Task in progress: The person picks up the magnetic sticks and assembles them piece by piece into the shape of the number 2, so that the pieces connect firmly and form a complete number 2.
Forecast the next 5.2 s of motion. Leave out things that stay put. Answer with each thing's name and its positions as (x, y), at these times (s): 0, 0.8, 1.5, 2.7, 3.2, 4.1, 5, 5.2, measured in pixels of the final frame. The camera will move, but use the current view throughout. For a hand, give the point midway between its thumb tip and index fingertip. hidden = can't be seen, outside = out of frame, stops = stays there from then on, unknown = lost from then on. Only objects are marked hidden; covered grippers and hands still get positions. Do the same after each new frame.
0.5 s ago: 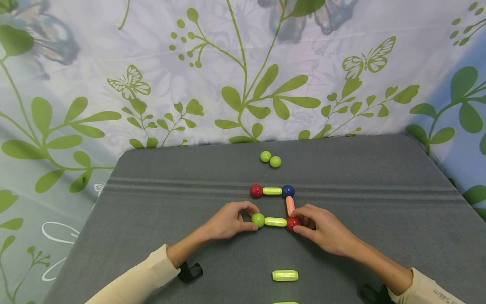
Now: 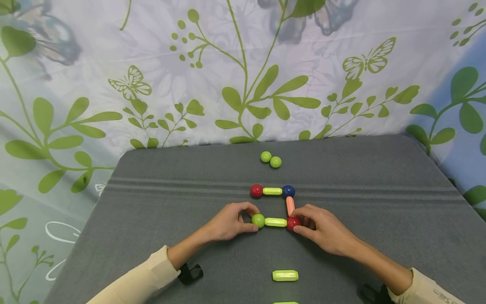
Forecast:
lime green magnetic stick: (285, 275) (285, 275) (286, 276) (271, 261) (270, 257) (256, 239) stops
left hand: (262, 224) (264, 221) (291, 267) (278, 262) (280, 261) (261, 231) stops

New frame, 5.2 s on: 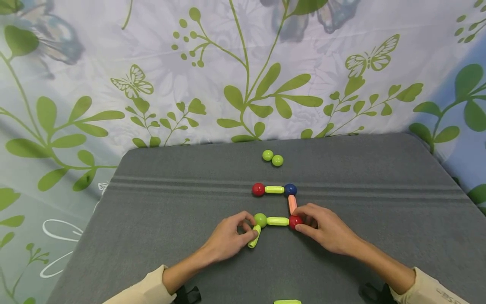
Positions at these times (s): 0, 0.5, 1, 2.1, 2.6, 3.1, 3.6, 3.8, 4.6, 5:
left hand: (261, 231) (269, 234) (269, 238) (268, 236) (266, 234) (265, 201) (260, 163) (262, 156) (271, 156) (271, 156)

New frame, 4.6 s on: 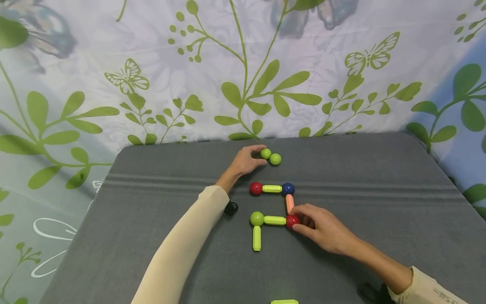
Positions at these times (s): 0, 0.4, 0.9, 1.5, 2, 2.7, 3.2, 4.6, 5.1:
green magnetic ball: (266, 154) (265, 155) (264, 155) (265, 155) (262, 159) (263, 189) (266, 220) (257, 261) (257, 263)
left hand: (269, 154) (269, 155) (268, 156) (269, 155) (266, 160) (267, 190) (268, 222) (262, 262) (263, 265)

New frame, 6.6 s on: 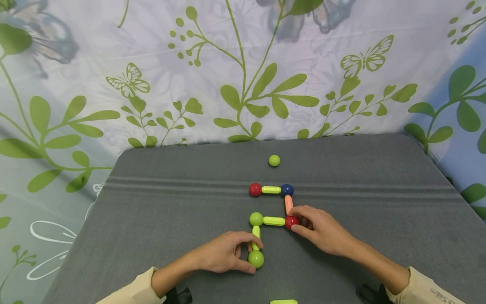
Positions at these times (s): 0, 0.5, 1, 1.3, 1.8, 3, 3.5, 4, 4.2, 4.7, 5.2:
lime green magnetic stick: (284, 302) (284, 302) (284, 302) (284, 302) (284, 302) (284, 292) (284, 291) (286, 268) (286, 262) (279, 260) (276, 260)
right hand: (293, 225) (293, 225) (294, 225) (298, 229) (292, 270) (289, 294) (290, 295) (292, 273) (291, 267) (286, 265) (283, 264)

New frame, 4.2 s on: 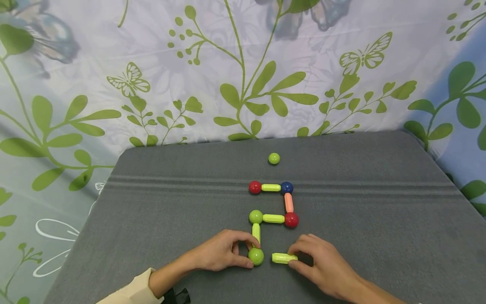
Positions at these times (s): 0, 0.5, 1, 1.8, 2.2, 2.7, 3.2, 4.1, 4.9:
green magnetic ball: (274, 159) (274, 159) (274, 159) (274, 159) (274, 159) (274, 159) (273, 158) (274, 158) (283, 192)
right hand: (291, 264) (285, 261) (282, 261) (282, 262) (283, 241) (284, 169) (278, 156) (280, 157) (288, 195)

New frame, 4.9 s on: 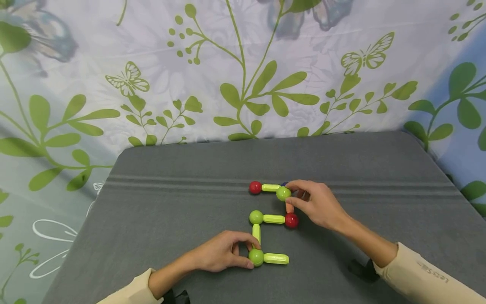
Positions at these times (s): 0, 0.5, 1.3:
green magnetic ball: (284, 193) (293, 235) (297, 260)
right hand: (289, 196) (298, 237) (301, 263)

